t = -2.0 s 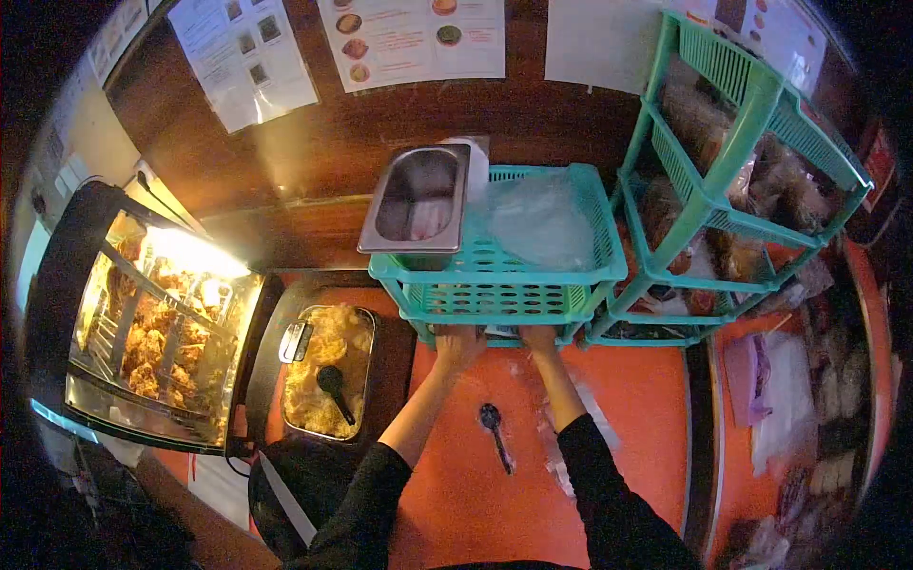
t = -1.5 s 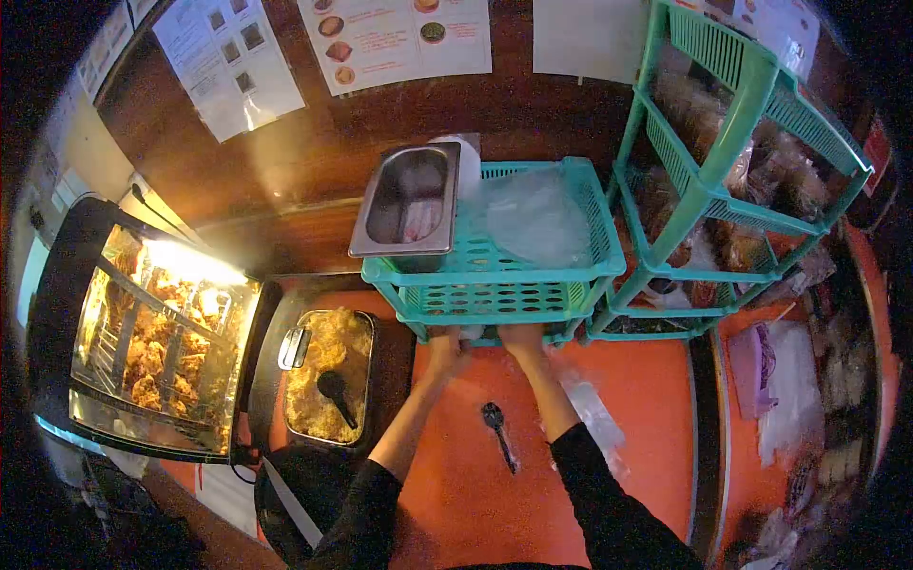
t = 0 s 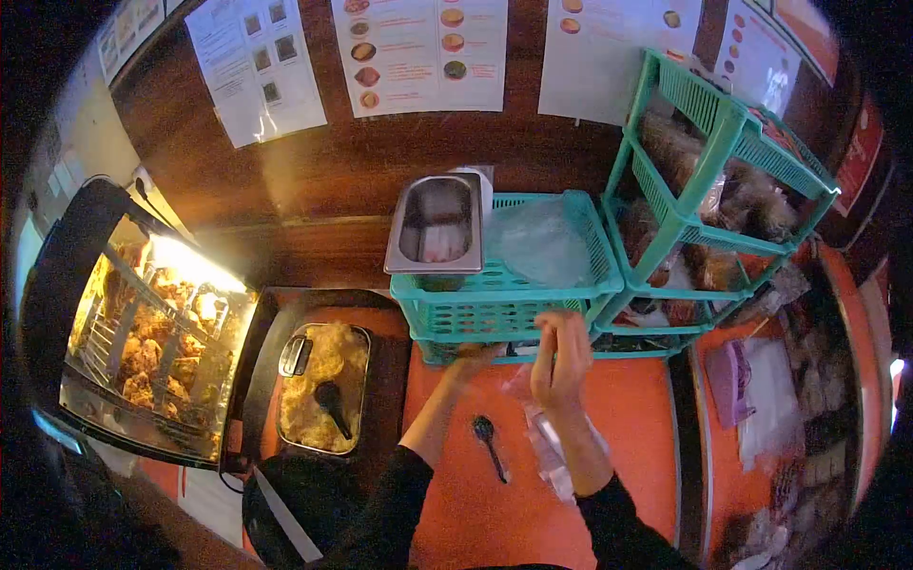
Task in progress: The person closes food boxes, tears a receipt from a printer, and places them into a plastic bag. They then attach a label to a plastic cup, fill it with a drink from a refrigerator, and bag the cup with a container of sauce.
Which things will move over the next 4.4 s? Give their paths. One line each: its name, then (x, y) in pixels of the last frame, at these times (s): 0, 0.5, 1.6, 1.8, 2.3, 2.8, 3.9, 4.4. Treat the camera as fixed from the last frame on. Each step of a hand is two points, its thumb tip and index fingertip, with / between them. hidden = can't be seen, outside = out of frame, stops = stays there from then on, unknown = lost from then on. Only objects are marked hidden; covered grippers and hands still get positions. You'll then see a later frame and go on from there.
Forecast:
stack of clear round lids: (542, 245) (542, 245) (542, 245) (542, 245) (540, 254) (539, 243) (460, 444) (447, 449)
clear plastic sleeve: (534, 238) (534, 238) (534, 238) (534, 238) (530, 244) (540, 234) (554, 246) (572, 245)
left hand: (505, 347)/(497, 328) (474, 382)/(462, 353) (469, 358)/(463, 331) (470, 348)/(465, 327) (516, 397)/(518, 385) (538, 262)/(500, 227) (452, 465)/(433, 431) (436, 475)/(416, 443)
right hand: (542, 326)/(534, 317) (501, 182)/(495, 160) (471, 329)/(482, 314) (480, 342)/(486, 324) (540, 247)/(551, 215) (566, 268)/(559, 217) (523, 233)/(540, 212) (481, 193)/(511, 156)

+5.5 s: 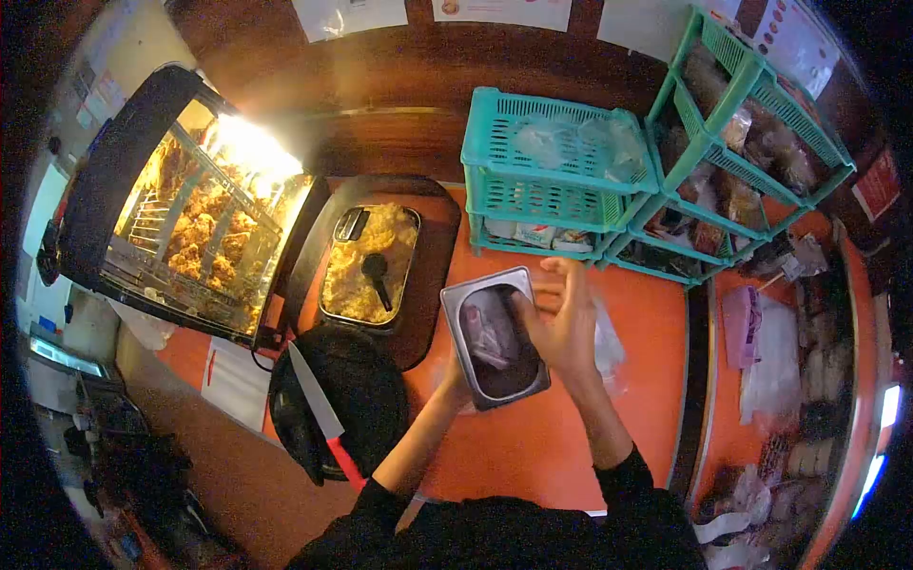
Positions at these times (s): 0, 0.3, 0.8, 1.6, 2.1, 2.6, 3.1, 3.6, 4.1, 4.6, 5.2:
rectangular steel pan: (495, 336) (495, 341) (505, 366) (482, 338) (472, 356) (501, 371) (528, 450) stops
stack of clear round lids: hidden hidden (450, 378) (468, 391) (460, 384) (451, 377) (467, 402) (464, 417) (463, 390) (505, 330) (460, 356)
clear plastic sleeve: (611, 147) (611, 147) (611, 147) (611, 147) (611, 147) (611, 147) (611, 147) (611, 147) (611, 147) (611, 147) (553, 127)
small clear bag of sachets: (488, 329) hidden hidden (520, 250) hidden hidden hidden hidden hidden hidden hidden
left hand: (465, 317)/(501, 310) (449, 328)/(481, 319) (465, 346)/(485, 363) (451, 329)/(473, 341) (457, 347)/(476, 358) (477, 363)/(492, 370) (461, 400)/(464, 359) (463, 426)/(435, 393) (452, 394)/(424, 383) (478, 333)/(472, 315) (440, 361)/(432, 346)
right hand: (519, 307)/(531, 289) (483, 367)/(478, 322) (499, 404)/(499, 397) (517, 249)/(516, 240) (486, 224)/(489, 204) (522, 357)/(524, 343) (545, 439)/(552, 421) (525, 387)/(539, 374) (468, 386)/(480, 367) (519, 320)/(526, 294) (570, 140)/(567, 122)

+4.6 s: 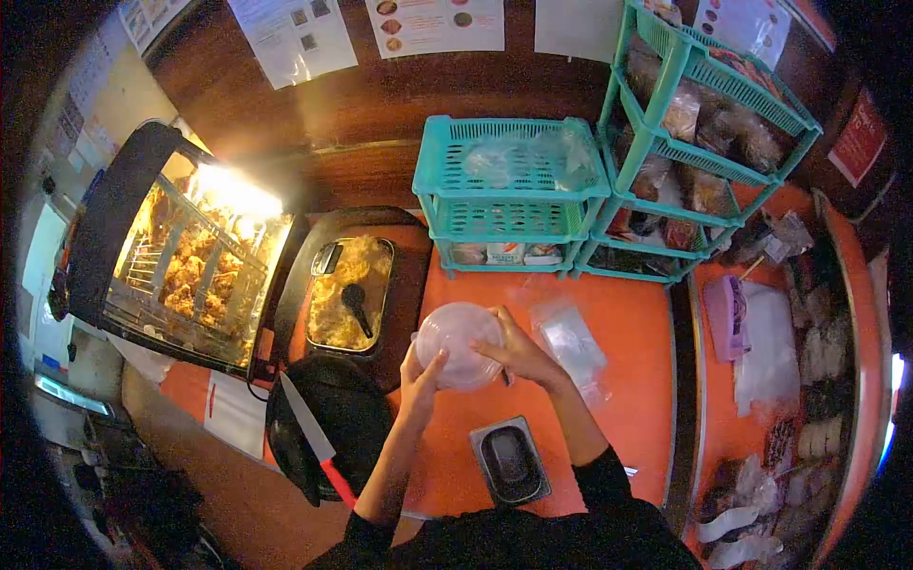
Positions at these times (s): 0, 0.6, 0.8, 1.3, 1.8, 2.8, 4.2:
stack of clear round lids: (459, 346) (423, 374) (431, 364) (482, 299) (482, 213) (490, 207) (490, 207)
clear plastic sleeve: (571, 155) (507, 145) stops
left hand: (441, 351)/(437, 335) (413, 380)/(406, 367) (419, 370)/(413, 359) (461, 314)/(447, 296) (487, 251)/(458, 226) (489, 253)/(491, 238) (487, 244)/(480, 252)
right hand: (478, 336)/(485, 310) (522, 156)/(519, 138) (514, 155)/(507, 132) (509, 309)/(520, 290) (490, 198)/(495, 185) (493, 237)/(491, 223) (502, 356)/(510, 346)

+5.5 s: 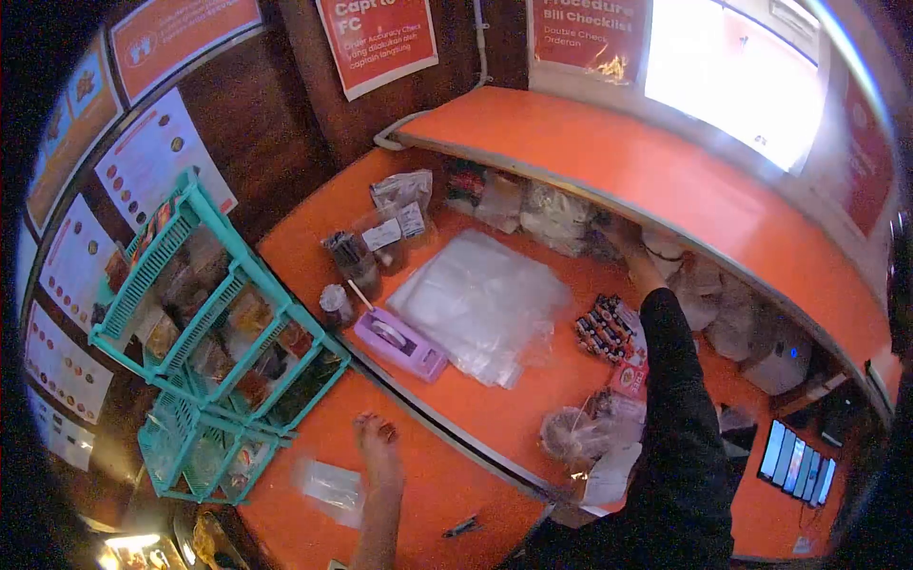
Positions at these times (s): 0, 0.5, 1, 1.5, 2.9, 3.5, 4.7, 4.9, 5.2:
pack of black straws: (605, 239) (601, 232) (493, 237) (480, 227) stops
clear bag of wrapped black cutlery: hidden hidden (609, 237) (609, 237) (605, 249) (546, 289) (531, 305) stops
stack of white paper bowls: (662, 245) (662, 245) (662, 245) (662, 245) (662, 245) (662, 245) (662, 245) (662, 245) (609, 243)
left hand: (369, 420)/(369, 418) (449, 389)/(451, 384) (520, 334)/(528, 330) (502, 357)/(505, 353) (593, 237)/(597, 235) (530, 271)/(508, 264) (497, 301)/(481, 304) stops
right hand: (604, 225)/(615, 199) (607, 248)/(619, 215) (530, 279)/(508, 252) (590, 251)/(591, 223) (603, 272)/(594, 254) (677, 267)/(671, 248) (645, 203)/(649, 184) (613, 231)/(611, 210) (612, 238)/(606, 217)

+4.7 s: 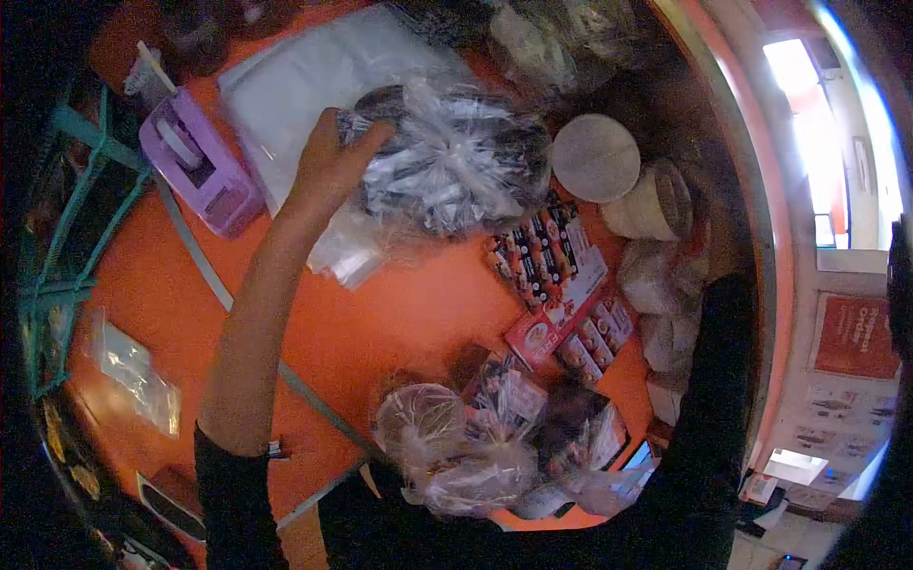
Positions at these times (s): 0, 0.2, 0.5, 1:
clear bag of wrapped black cutlery: (448, 157) (448, 157) (451, 158) (408, 151)
stack of white paper bowls: (596, 158) (596, 158) (603, 134) (698, 127)
left hand: (388, 125)/(360, 120) (385, 127)/(355, 123) (387, 130)/(352, 121) (329, 107)/(311, 90)
right hand: (684, 131)/(702, 116) (646, 131)/(656, 103) (617, 134)/(628, 104) (551, 151)/(547, 75)

